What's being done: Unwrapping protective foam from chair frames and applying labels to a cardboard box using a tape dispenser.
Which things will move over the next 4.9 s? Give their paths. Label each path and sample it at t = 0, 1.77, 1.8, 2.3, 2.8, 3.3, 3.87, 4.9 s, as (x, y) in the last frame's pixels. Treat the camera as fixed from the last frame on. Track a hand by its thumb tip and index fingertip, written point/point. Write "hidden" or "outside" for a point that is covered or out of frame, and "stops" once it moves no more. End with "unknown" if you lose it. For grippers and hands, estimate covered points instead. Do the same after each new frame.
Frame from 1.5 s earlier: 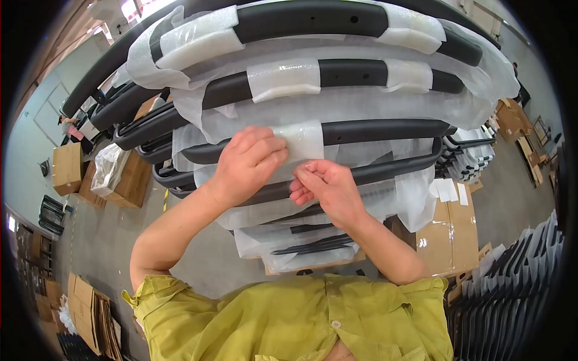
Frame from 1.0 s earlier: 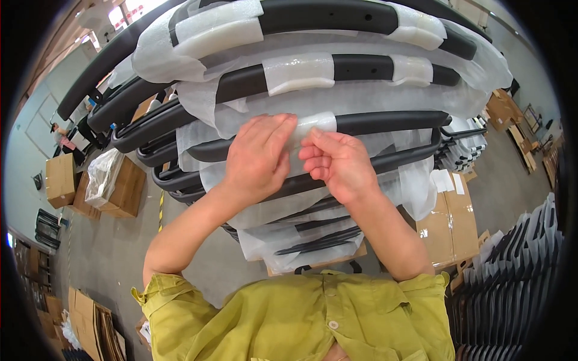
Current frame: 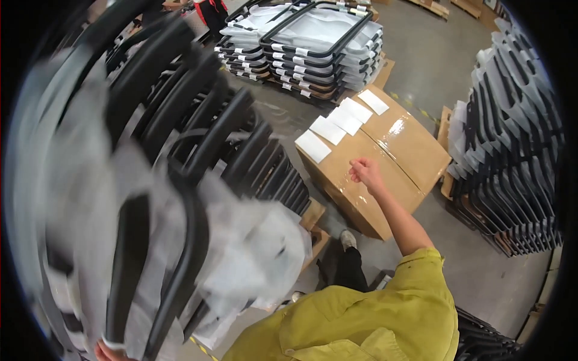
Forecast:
white foam pad: (312, 146) (182, 343) (191, 339) (177, 292) (152, 304) (118, 284) (122, 293) (117, 310)
left hand: (98, 346)/(95, 341) (128, 345)/(125, 335) (105, 333)/(104, 326) (127, 238)/(144, 236) (108, 275)/(114, 266) (131, 310)/(118, 302) (133, 292)/(105, 286) (112, 299)/(104, 290)
right hand: (351, 160)/(349, 164) (210, 329)/(197, 314) (211, 320)/(201, 307) (181, 284)/(177, 277) (181, 314)/(180, 308) (145, 297)/(158, 296) (143, 310)/(155, 313) (113, 278)/(104, 269)

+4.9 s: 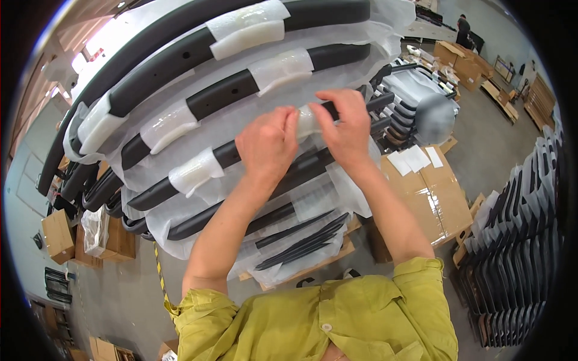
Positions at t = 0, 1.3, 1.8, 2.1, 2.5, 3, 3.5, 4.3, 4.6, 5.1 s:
white foam pad: (399, 163) (391, 169) (406, 174) (378, 245) (312, 226) (249, 221) (239, 217) (238, 200) stops
left hand: (299, 116)/(292, 109) (181, 191)/(148, 167) (268, 171)/(246, 114) (369, 246)/(372, 220) (309, 240)/(306, 230) (221, 188)/(220, 185) (218, 193)/(214, 185) (230, 223)/(225, 217) (228, 216)/(220, 195) (230, 207)/(224, 194)
right hand: (315, 108)/(322, 98) (393, 180)/(402, 173) (414, 186)/(411, 182) (410, 244)/(396, 236) (318, 243)/(310, 230) (254, 215)/(248, 208) (248, 233)/(244, 231) (242, 227)/(246, 236) (235, 222)/(241, 234) (257, 188)/(249, 203)

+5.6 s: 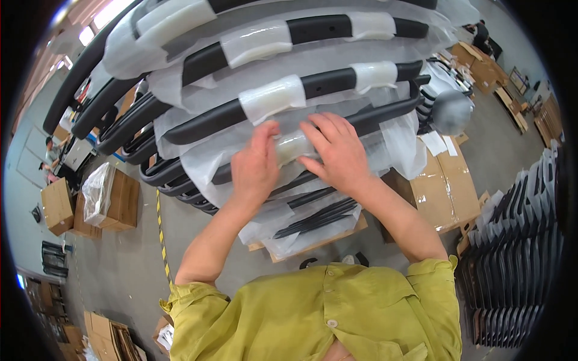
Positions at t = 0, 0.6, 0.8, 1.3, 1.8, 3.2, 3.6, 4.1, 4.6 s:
white foam pad: (431, 144) (431, 144) (431, 144) (425, 149) (431, 164) (362, 144) (361, 138) (367, 119) (373, 120)
left hand: (274, 143)/(275, 131) (233, 170)/(225, 144) (247, 175)/(219, 159) (195, 201)/(154, 182) (246, 191)/(221, 154) (355, 105)/(338, 104) (347, 116)/(334, 114) (367, 136)/(371, 123) (361, 127)/(362, 107)
right hand: (310, 159)/(307, 130) (426, 165)/(425, 165) (425, 156)/(429, 152) (427, 159)/(433, 153) (441, 168)/(436, 164) (366, 142)/(359, 135) (358, 160)/(354, 168) (363, 148)/(356, 155) (371, 149)/(364, 159)

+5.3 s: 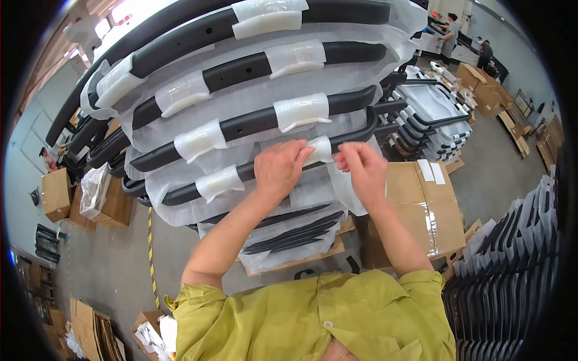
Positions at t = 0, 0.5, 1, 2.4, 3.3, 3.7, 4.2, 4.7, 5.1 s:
white foam pad: (425, 171) (425, 171) (425, 171) (361, 254) (313, 219) (316, 217) (313, 219) (302, 222) (349, 231)
large translucent foam sheet: (348, 188) (348, 188) (348, 188) (348, 188) (348, 188) (348, 188) (348, 188) (348, 188) (390, 129)
left hand: (312, 154)/(305, 142) (297, 144)/(302, 134) (267, 174)/(260, 143) (365, 253)/(372, 231) (234, 180)/(230, 166) (225, 176)/(222, 166) (201, 190)/(194, 180) (305, 193)/(315, 172) (383, 140)/(386, 119)
right hand: (342, 148)/(340, 147) (320, 160)/(317, 138) (425, 178)/(428, 174) (386, 249)/(380, 240) (324, 235)/(322, 230) (328, 234)/(328, 232) (330, 231)/(328, 229) (342, 235)/(341, 231) (382, 241)/(381, 239)

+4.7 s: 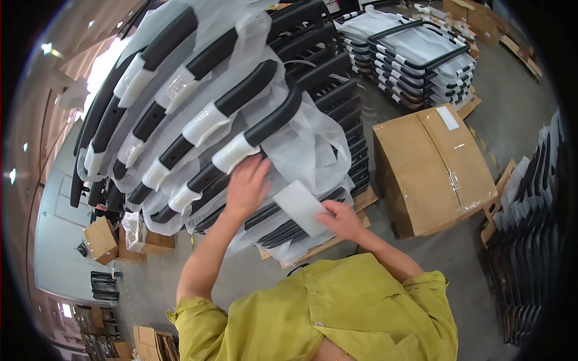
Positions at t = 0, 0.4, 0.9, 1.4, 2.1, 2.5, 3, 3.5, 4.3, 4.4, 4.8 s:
white foam pad: (303, 208) (359, 204) (369, 209) (270, 219) (250, 200) (243, 204) (229, 206) (221, 206) (231, 198) (234, 197) (236, 190)
large translucent foam sheet: (312, 149) (341, 89) (340, 118) (314, 154) stops
left hand: (267, 184)/(268, 162) (340, 102)/(334, 80) (349, 128)/(347, 120) (233, 183)/(228, 175) (228, 194)/(223, 179) (213, 191)/(211, 181) (205, 194)/(204, 188) (196, 202)/(195, 200) (214, 205)/(212, 200) (214, 204)/(212, 198) (210, 205)/(208, 196)
right hand: (319, 216)/(319, 212) (372, 214)/(372, 212) (378, 217)/(377, 215) (276, 222)/(275, 220) (233, 202)/(234, 196) (239, 208)/(239, 204) (229, 217)/(230, 216) (223, 217)/(225, 217) (217, 209)/(221, 216) (218, 208)/(223, 216) (211, 200)/(215, 209)

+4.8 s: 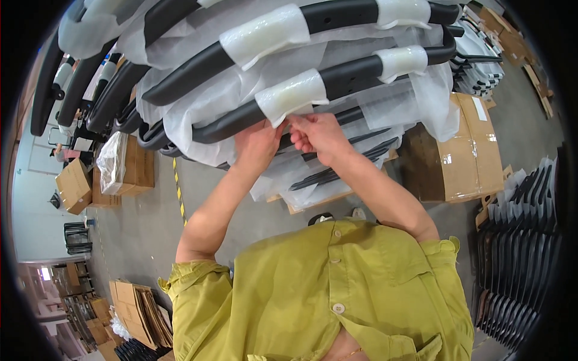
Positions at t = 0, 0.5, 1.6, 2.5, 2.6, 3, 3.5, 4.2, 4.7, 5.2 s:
white foam pad: (296, 115) hidden hidden hidden hidden hidden hidden hidden outside hidden
white foam pad: (480, 108) (480, 108) (480, 108) (483, 112) (488, 116) (460, 163) (392, 190) (396, 142) (380, 118) (360, 105)
left hand: (280, 126)/(280, 112) (288, 127)/(281, 107) (225, 126)/(215, 123) (190, 193)/(189, 189) (221, 154)/(211, 151) (302, 154)/(300, 139) (385, 197)/(386, 178) (384, 143)/(379, 134) (347, 71)/(339, 57) (334, 77)/(325, 63)
right hand: (290, 118)/(292, 132) (299, 108)/(291, 111) (470, 125)/(471, 126) (484, 125)/(484, 123) (491, 132)/(491, 127) (482, 177)/(485, 166) (452, 184)/(453, 149) (423, 163)/(416, 142) (394, 126)/(384, 122) (373, 99)/(366, 92)

